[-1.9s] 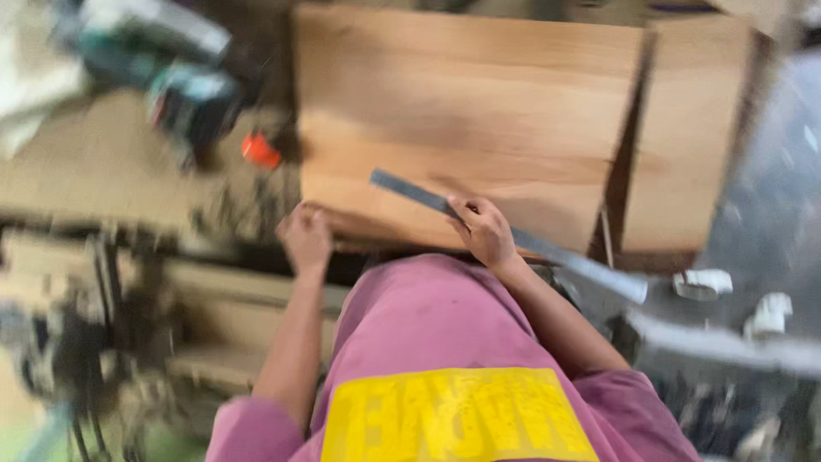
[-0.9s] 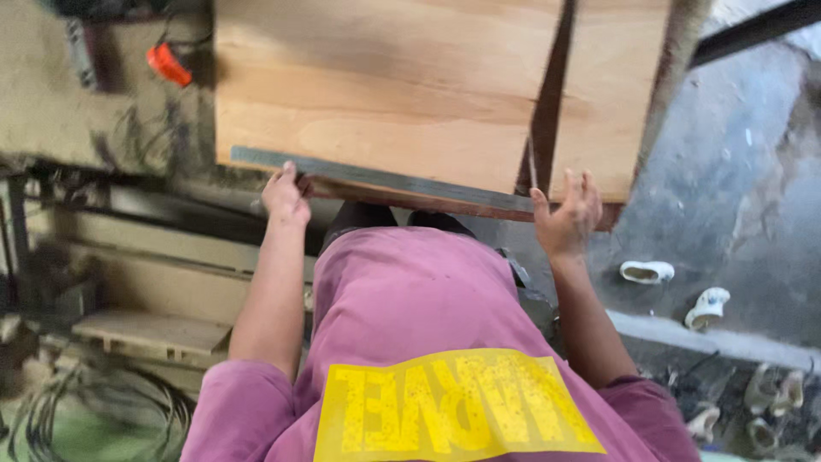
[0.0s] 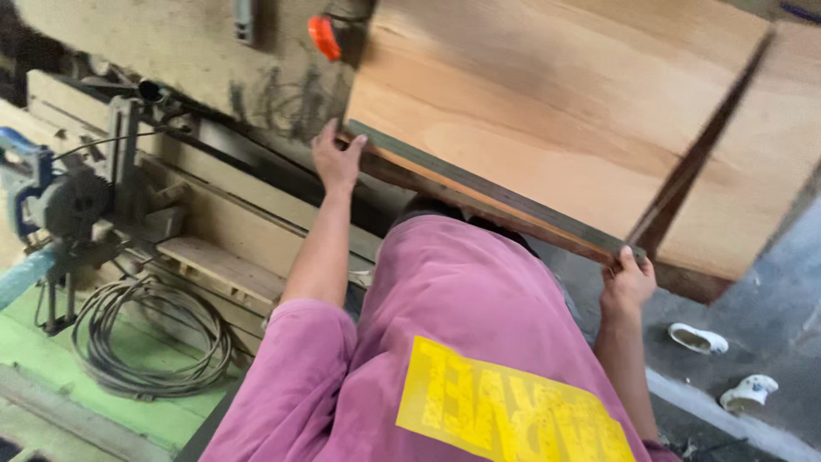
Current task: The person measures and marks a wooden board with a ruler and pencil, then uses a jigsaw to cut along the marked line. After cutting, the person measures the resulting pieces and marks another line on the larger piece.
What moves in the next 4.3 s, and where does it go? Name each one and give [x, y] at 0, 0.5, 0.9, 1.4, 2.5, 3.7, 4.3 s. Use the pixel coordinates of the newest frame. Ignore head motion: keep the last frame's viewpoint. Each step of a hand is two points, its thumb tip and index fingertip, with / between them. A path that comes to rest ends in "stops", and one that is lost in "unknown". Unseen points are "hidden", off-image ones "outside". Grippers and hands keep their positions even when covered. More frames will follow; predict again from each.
long steel ruler: [494, 191] [472, 195] [478, 192] [475, 183] [452, 192] [515, 200] [515, 204]
left hand: [367, 130]/[334, 108] [351, 136]/[338, 127] [339, 122]/[325, 115] [333, 113]/[321, 106] [312, 126]/[300, 114] [378, 150]/[343, 121] [564, 229]/[577, 231]
right hand: [625, 240]/[631, 242] [609, 251]/[623, 250] [610, 246]/[614, 241] [599, 237]/[600, 239] [580, 253]/[599, 246] [588, 241]/[607, 242] [589, 246]/[608, 248]

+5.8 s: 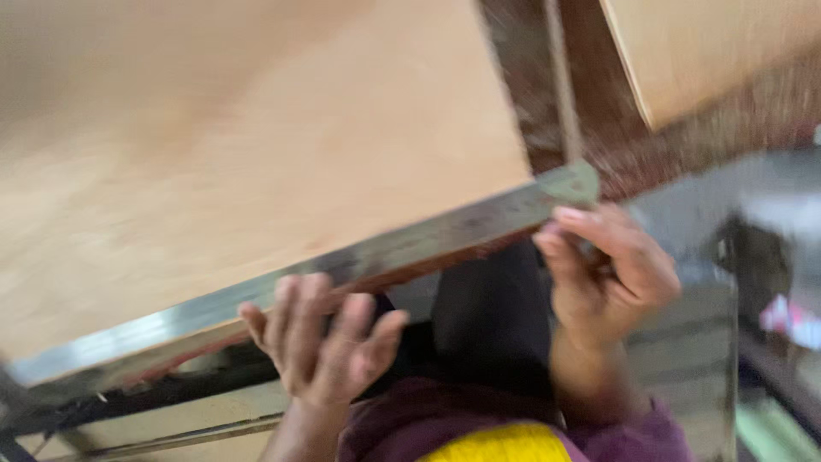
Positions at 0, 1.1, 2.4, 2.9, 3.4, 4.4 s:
long steel ruler: [314, 273] [285, 129] [233, 170] [183, 33] [223, 35] [228, 41]
left hand: [391, 310]/[347, 285] outside outside [396, 137]/[367, 67] [407, 139]/[377, 76] [416, 139]/[398, 78]
right hand: [549, 233]/[579, 213] outside outside [460, 7]/outside [465, 20]/outside [464, 39]/outside

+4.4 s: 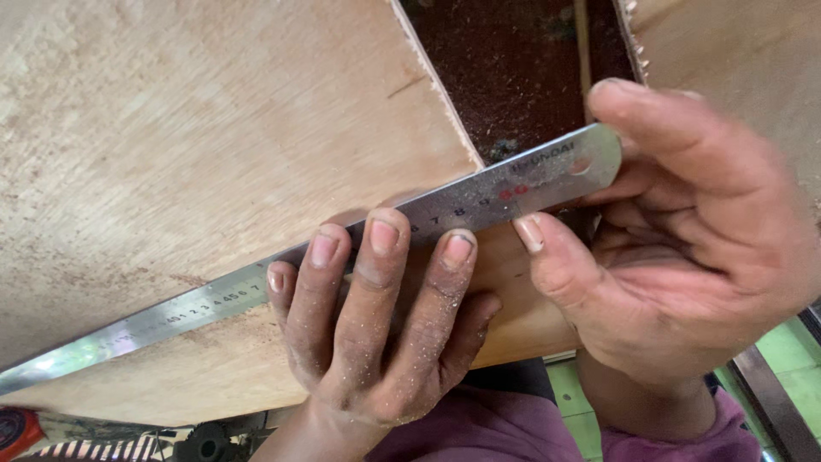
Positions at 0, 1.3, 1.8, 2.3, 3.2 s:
long steel ruler: [295, 263] [243, 133] [159, 62] [111, 9] [131, 79]
left hand: [494, 298]/[467, 242] [222, 227]/[82, 212] [126, 173]/outside outside outside
right hand: [537, 207]/[644, 85] outside outside outside unknown

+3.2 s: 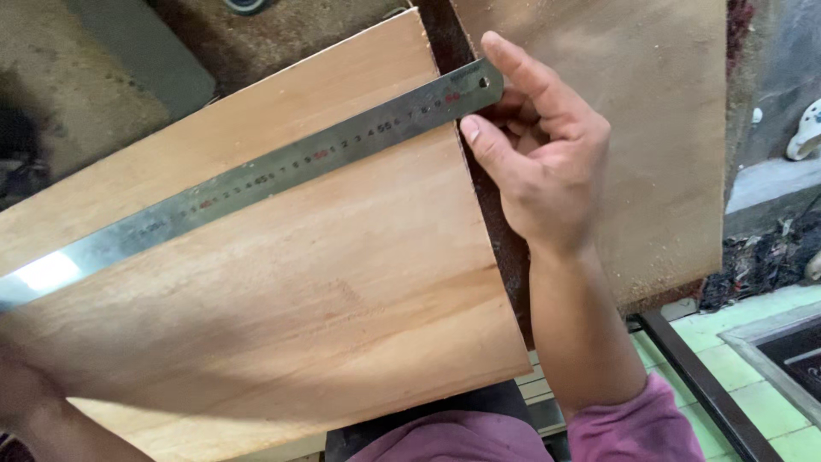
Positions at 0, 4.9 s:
long steel ruler: [244, 184] [245, 258]
left hand: outside/[7, 323] outside
right hand: [470, 119]/[497, 49] [521, 224]/[537, 182]

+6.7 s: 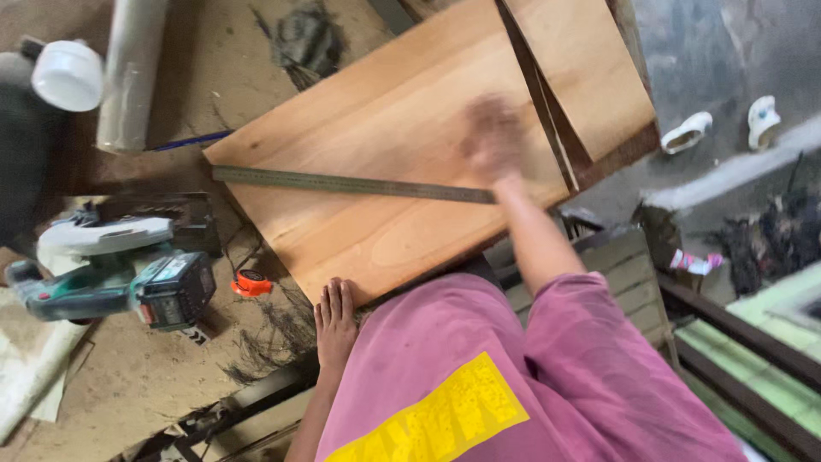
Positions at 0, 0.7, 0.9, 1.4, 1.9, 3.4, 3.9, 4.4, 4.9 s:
long steel ruler: [359, 186] [359, 186] [359, 186] [405, 190] [421, 190] [432, 191] [432, 190] [450, 173] [453, 196]
left hand: [369, 312]/[342, 281] [370, 310]/[336, 277] [371, 302]/[334, 271] [397, 242]/[362, 198] [442, 226]/[402, 187] [85, 265]/[103, 267] [82, 285]/[104, 269] [391, 248]/[362, 228] [387, 215]/[366, 206]
right hand: [459, 129]/[477, 87] [520, 179]/[557, 142] [485, 203]/[503, 170] [479, 246]/[484, 201] [512, 231]/[511, 189] [480, 197]/[511, 156] [545, 176]/[606, 173] [610, 139]/[612, 142] [616, 120]/[602, 116]

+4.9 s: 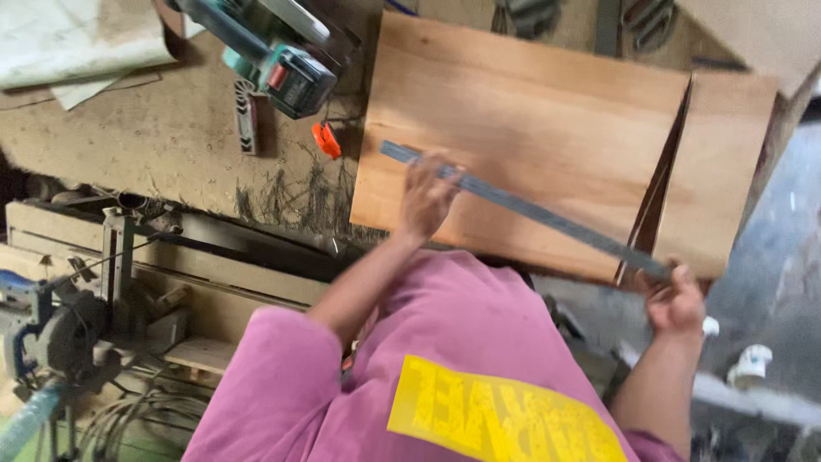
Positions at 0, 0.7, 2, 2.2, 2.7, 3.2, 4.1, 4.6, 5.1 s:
long steel ruler: [526, 209] [533, 170] [564, 153] [551, 160] [552, 165] [560, 169] [562, 180] [570, 183] [575, 183]
left hand: [460, 184]/[455, 161] [515, 167]/[490, 134] [619, 146]/[614, 145] [610, 162]/[604, 159] [596, 184]/[578, 186] [576, 247]/[597, 193] [570, 270]/[593, 198] [578, 268]/[598, 201] [582, 242]/[618, 172]
right hand: [683, 257]/[674, 247] [645, 274]/[645, 257] [564, 273]/[558, 265] [555, 282]/[552, 281] [544, 269]/[536, 273] [555, 267]/[553, 262] [565, 268]/[557, 262] [564, 270]/[555, 267] [563, 272]/[555, 270]

